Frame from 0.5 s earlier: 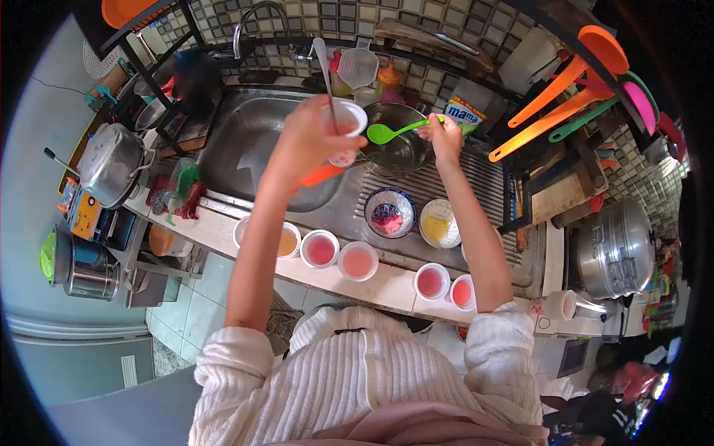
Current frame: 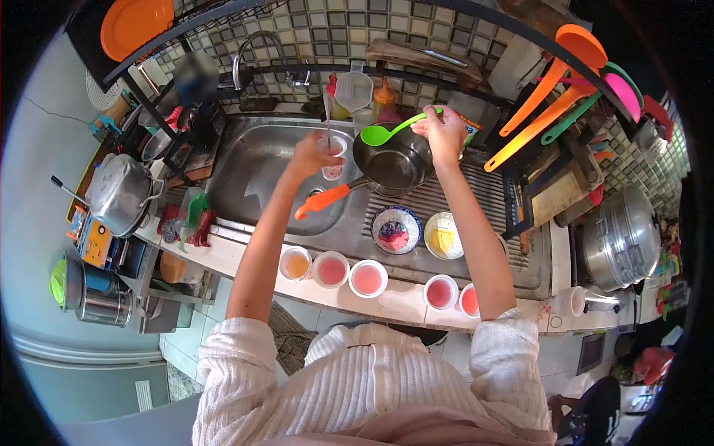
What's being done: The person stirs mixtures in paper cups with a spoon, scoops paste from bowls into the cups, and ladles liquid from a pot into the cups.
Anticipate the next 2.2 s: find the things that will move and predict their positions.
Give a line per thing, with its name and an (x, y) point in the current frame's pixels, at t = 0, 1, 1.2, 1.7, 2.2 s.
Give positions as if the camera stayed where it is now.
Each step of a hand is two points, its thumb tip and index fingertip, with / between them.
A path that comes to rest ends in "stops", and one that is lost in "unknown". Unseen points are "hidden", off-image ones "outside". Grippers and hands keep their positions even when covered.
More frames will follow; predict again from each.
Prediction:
metal spoon: (327, 116) (324, 127) (323, 130) (326, 133) (325, 124)
green plastic ladle: (392, 132) (403, 151) (397, 164) (380, 139) (350, 132)
right hand: (426, 106)/(423, 109) (414, 142)/(416, 140) (418, 145)/(417, 146) (414, 114)/(410, 118) (374, 125)/(373, 122)

